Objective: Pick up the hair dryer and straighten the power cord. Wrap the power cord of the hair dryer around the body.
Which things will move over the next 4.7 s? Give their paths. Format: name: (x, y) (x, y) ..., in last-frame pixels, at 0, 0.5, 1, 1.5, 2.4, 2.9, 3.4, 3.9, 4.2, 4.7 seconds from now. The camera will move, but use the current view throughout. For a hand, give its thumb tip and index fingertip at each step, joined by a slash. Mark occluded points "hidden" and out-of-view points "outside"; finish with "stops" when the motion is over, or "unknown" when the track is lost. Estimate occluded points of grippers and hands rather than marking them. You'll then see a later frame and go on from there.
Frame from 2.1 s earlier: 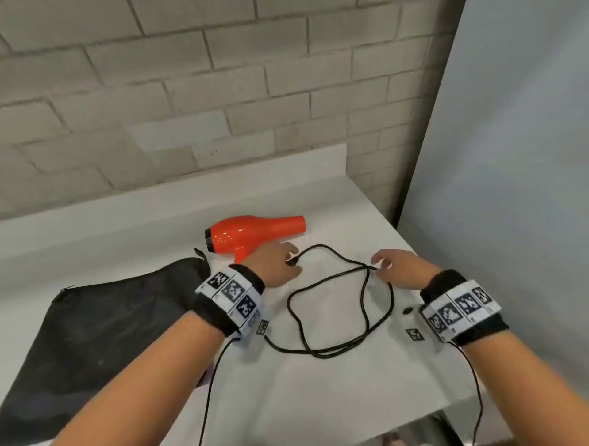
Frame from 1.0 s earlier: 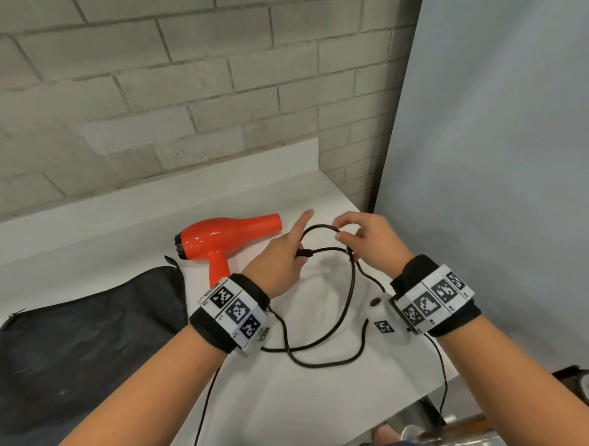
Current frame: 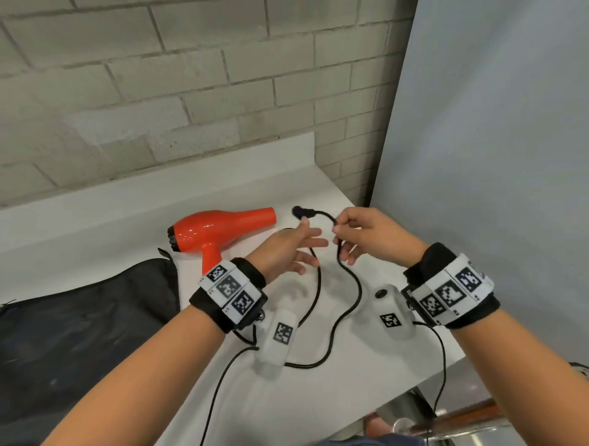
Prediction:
red hair dryer: (214, 229) (214, 229) (214, 229) (214, 229) (206, 237) (213, 245) (230, 289) (231, 297) (231, 293) (235, 285)
black power cord: (336, 294) (299, 278) (297, 257) (332, 263) (332, 263) (339, 228) (326, 220) (315, 216) (289, 217) (281, 163)
left hand: (309, 218)/(323, 231) (248, 207)/(255, 215) (227, 151)/(237, 161) (299, 271)/(303, 268) (235, 293)/(225, 254) (251, 274)/(249, 235) (248, 226)/(248, 221) (250, 228)/(247, 209) (262, 175)/(251, 198) (245, 170)/(256, 188)
right hand: (331, 228)/(336, 234) (304, 230)/(297, 222) (330, 215)/(328, 217) (378, 263)/(371, 243) (250, 288)/(253, 276) (264, 266)/(255, 248) (250, 267)/(237, 261) (240, 264)/(239, 241) (239, 263)/(240, 243) (285, 171)/(306, 180)

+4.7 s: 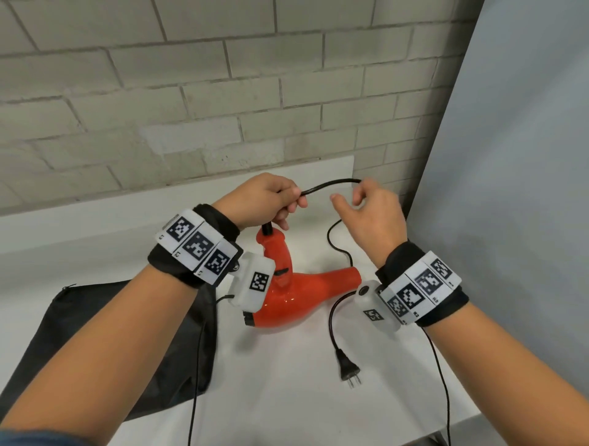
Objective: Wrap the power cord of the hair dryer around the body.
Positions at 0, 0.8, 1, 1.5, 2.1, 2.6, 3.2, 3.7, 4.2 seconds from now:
black power cord: (329, 185) (291, 218) (292, 221) (287, 207) (285, 195) (277, 191) (290, 194) (294, 206) (298, 204)
left hand: (299, 189)/(307, 206) (282, 176)/(303, 177) (281, 178)/(299, 169) (284, 157)/(314, 202) (276, 167)/(302, 186) (266, 165)/(293, 165) (295, 176)/(310, 174) (290, 171)/(323, 210) (290, 174)/(308, 201)
right hand: (334, 193)/(353, 202) (298, 248)/(288, 224) (306, 256)/(298, 242) (286, 195)/(287, 188) (298, 199)/(281, 183) (298, 241)/(291, 219) (306, 228)/(295, 220) (302, 179)/(294, 191) (307, 179)/(314, 193)

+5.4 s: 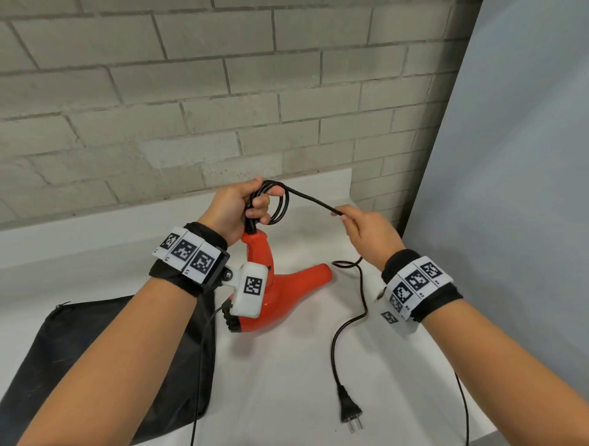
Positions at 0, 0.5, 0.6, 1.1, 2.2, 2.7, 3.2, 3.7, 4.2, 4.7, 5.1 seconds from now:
red hair dryer: (277, 293) (278, 292) (281, 294) (284, 294) (277, 293) (282, 289) (284, 294) (288, 290) (297, 294) (302, 294) (297, 287)
black power cord: (273, 200) (268, 196) (270, 198) (283, 216) (285, 210) (289, 209) (299, 207) (306, 211) (334, 224) (343, 227) (335, 220)
left hand: (260, 177)/(283, 191) (263, 176)/(283, 176) (267, 179)/(286, 176) (270, 172)/(301, 219) (278, 197)/(285, 197) (271, 197)/(281, 179) (284, 199)/(300, 198) (292, 203)/(298, 187) (318, 212)/(320, 196) (329, 215)/(333, 202) (320, 208)/(323, 194)
right hand: (342, 214)/(331, 207) (285, 251)/(286, 249) (280, 252)/(285, 254) (280, 195)/(286, 198) (292, 189)/(275, 192) (295, 190)/(277, 190) (308, 188)/(292, 198) (314, 194)/(309, 186) (356, 339)/(369, 340) (355, 399)/(372, 398) (385, 331)/(392, 346)

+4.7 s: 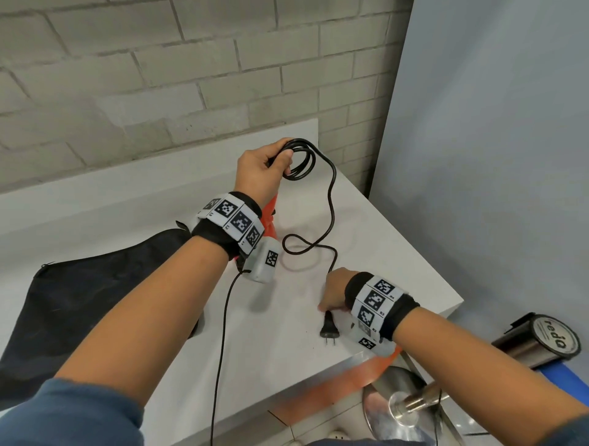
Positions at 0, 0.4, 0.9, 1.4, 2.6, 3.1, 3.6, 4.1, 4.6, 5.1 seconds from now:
red hair dryer: (269, 223) (264, 217) (256, 213) (253, 212) stops
black power cord: (301, 161) (294, 155) (277, 142) (273, 142) (260, 151) (244, 144) (245, 152) (248, 154) (244, 147) (245, 153)
left hand: (286, 149)/(289, 138) (277, 143)/(280, 131) (261, 133)/(263, 123) (261, 133)/(263, 114) (239, 135)/(250, 125) (227, 134)/(235, 126) (223, 119)/(237, 126) (226, 120)/(240, 124) (230, 119)/(246, 126) (225, 121)/(246, 127)
right hand: (321, 306)/(335, 305) (345, 253)/(351, 262) (336, 138)/(338, 138) (285, 146)/(284, 139) (304, 196)/(301, 205) (272, 187)/(266, 171) (271, 179)/(266, 182) (268, 191)/(260, 177) (247, 134)/(240, 127) (267, 161)/(254, 156)

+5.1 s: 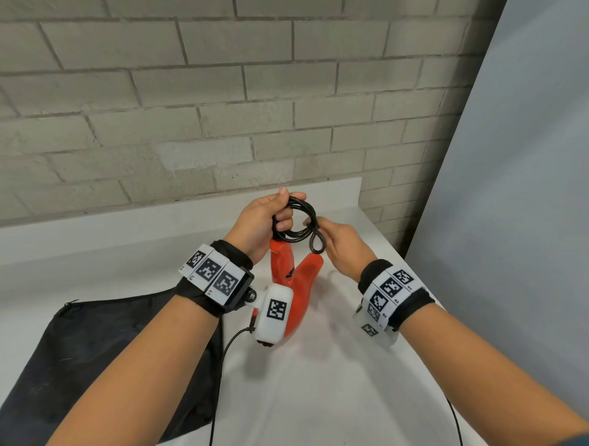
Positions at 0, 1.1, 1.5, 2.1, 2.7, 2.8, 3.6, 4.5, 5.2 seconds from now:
left hand: (284, 187)/(305, 196) (293, 196)/(310, 208) (289, 196)/(307, 204) (301, 210)/(314, 211) (295, 200)/(305, 198) (303, 202)/(312, 195) (293, 200)/(304, 197) (292, 195)/(304, 194) (288, 191)/(297, 191)
right hand: (317, 228)/(304, 221) (317, 207)/(308, 214) (335, 245)/(310, 226) (319, 206)/(313, 211) (314, 189)/(315, 200) (311, 183)/(313, 190) (348, 215)/(327, 215) (390, 275)/(384, 279) (305, 234)/(316, 232)

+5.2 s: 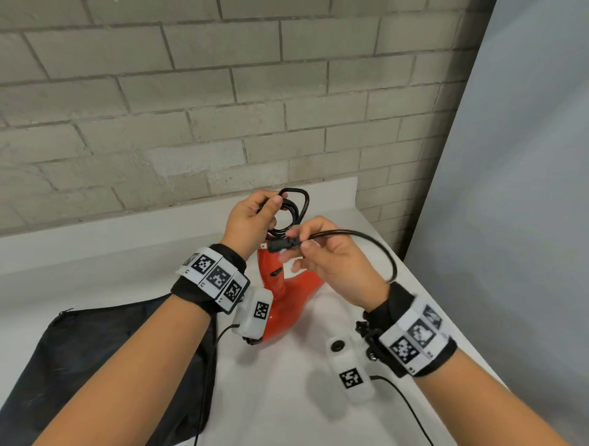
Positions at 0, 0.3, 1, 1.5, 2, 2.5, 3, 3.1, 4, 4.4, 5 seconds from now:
black power cord: (286, 215) (283, 219) (289, 215) (287, 219) (289, 220) (283, 217) (288, 218) (292, 219) (293, 221) (292, 223) (297, 231)
left hand: (276, 195)/(286, 195) (275, 195)/(285, 195) (280, 199)/(289, 190) (283, 201)/(285, 188) (282, 193)/(298, 193) (267, 188)/(283, 192) (272, 187)/(288, 178) (281, 190)/(297, 181) (286, 192)/(300, 199) (287, 194)/(300, 205) (306, 216)/(315, 195)
right hand: (289, 241)/(301, 239) (308, 227)/(302, 226) (292, 226)/(290, 228) (292, 226)/(291, 225) (288, 221)/(290, 222) (301, 250)/(298, 257) (317, 261)/(307, 240) (299, 249)/(285, 224) (310, 234)/(303, 245) (307, 230)/(298, 235) (321, 177)/(313, 186)

